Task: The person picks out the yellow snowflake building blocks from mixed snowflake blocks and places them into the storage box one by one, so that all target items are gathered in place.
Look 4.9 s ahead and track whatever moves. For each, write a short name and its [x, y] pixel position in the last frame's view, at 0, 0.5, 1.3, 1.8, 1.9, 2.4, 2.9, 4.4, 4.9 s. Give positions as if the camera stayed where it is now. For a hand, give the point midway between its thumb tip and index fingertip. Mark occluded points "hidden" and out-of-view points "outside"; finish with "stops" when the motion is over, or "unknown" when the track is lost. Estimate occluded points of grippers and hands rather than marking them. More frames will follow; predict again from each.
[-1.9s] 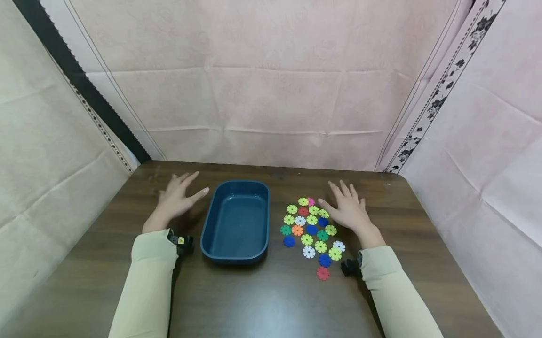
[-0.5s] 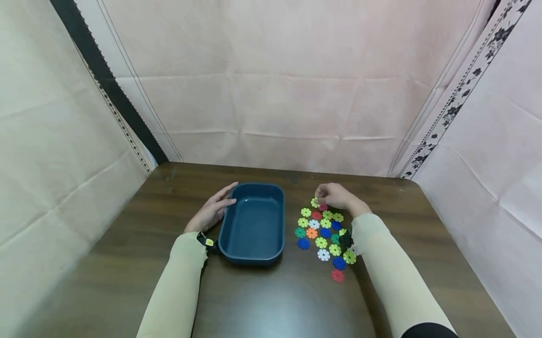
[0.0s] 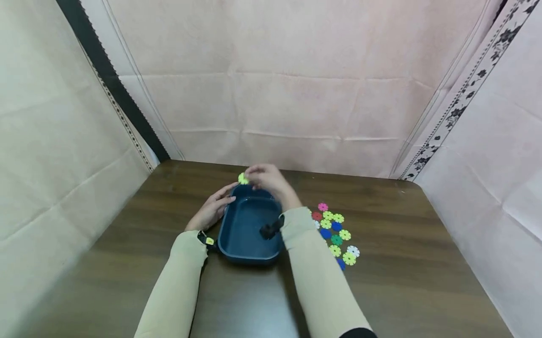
yellow snowflake block: [282, 202] [247, 202] [246, 210] stops
yellow snowflake block: [338, 218] [338, 218] [338, 218] [338, 218] [338, 218] [338, 218] [338, 214] [339, 196] [277, 168]

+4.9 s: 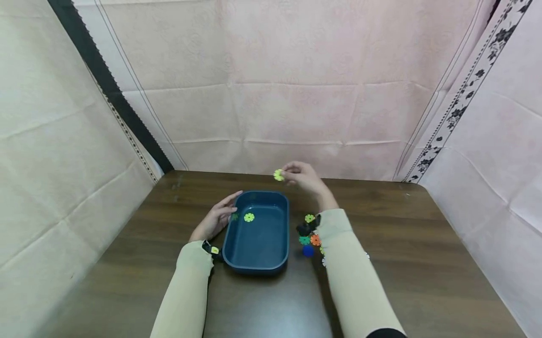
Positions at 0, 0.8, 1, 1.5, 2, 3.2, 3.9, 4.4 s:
yellow snowflake block: [279, 175] [256, 206] [260, 213] stops
right hand: [280, 174] [251, 201] [256, 206] [257, 209] [260, 201] [301, 193] [310, 216] [307, 218]

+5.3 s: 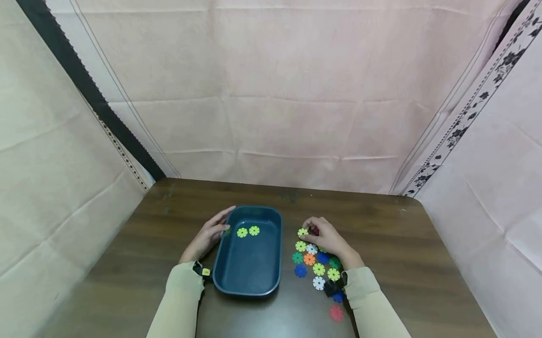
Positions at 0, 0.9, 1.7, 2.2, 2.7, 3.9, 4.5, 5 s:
yellow snowflake block: [302, 233] [300, 222] [263, 221] [265, 231] stops
right hand: [300, 234] [299, 221] [259, 217] [259, 227] [258, 229] [276, 224] [299, 236] [298, 243]

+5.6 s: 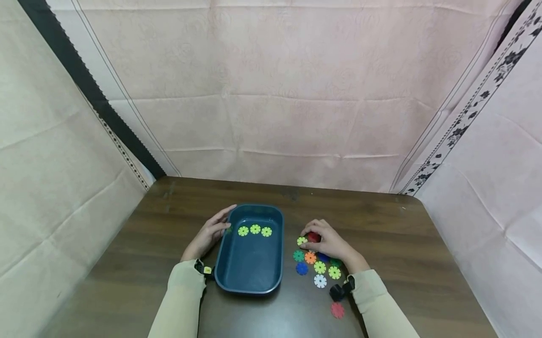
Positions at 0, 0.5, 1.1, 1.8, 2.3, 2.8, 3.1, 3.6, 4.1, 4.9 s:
yellow snowflake block: [302, 241] [304, 240] [304, 237] [301, 228] [277, 229] [248, 239] [244, 243] [243, 243] [239, 246] [239, 247]
right hand: [299, 242] [300, 241] [302, 237] [299, 227] [275, 226] [244, 234] [241, 237] stops

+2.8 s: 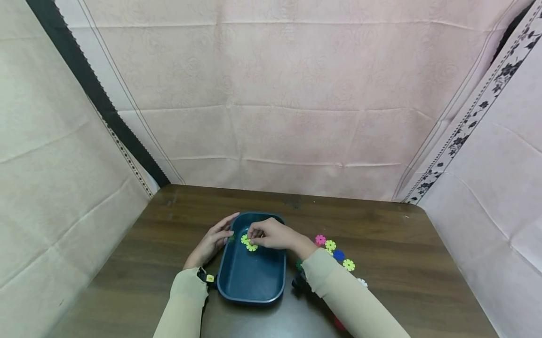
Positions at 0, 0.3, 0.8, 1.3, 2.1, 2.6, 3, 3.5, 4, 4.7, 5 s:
yellow snowflake block: [252, 246] [247, 250] [246, 251] [242, 254] stops
right hand: [247, 241] [244, 244] [245, 245] [243, 247] [241, 245] [240, 237] [243, 235] [254, 236] [281, 227] [335, 236] [333, 244]

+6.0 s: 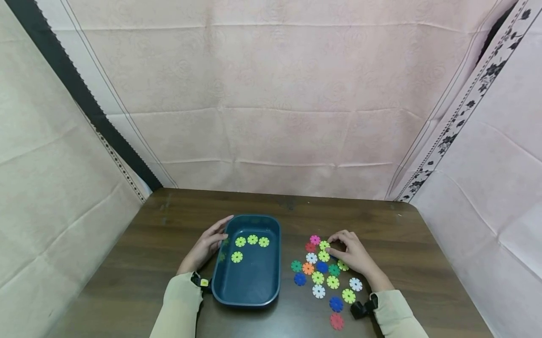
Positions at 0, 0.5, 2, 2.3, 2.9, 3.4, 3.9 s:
yellow snowflake block: [324, 245] [327, 243] [317, 235] [294, 235] [253, 246] [250, 254] [250, 258]
right hand: [325, 247] [329, 245] [318, 234] [295, 233] [251, 244] [247, 251] [247, 252]

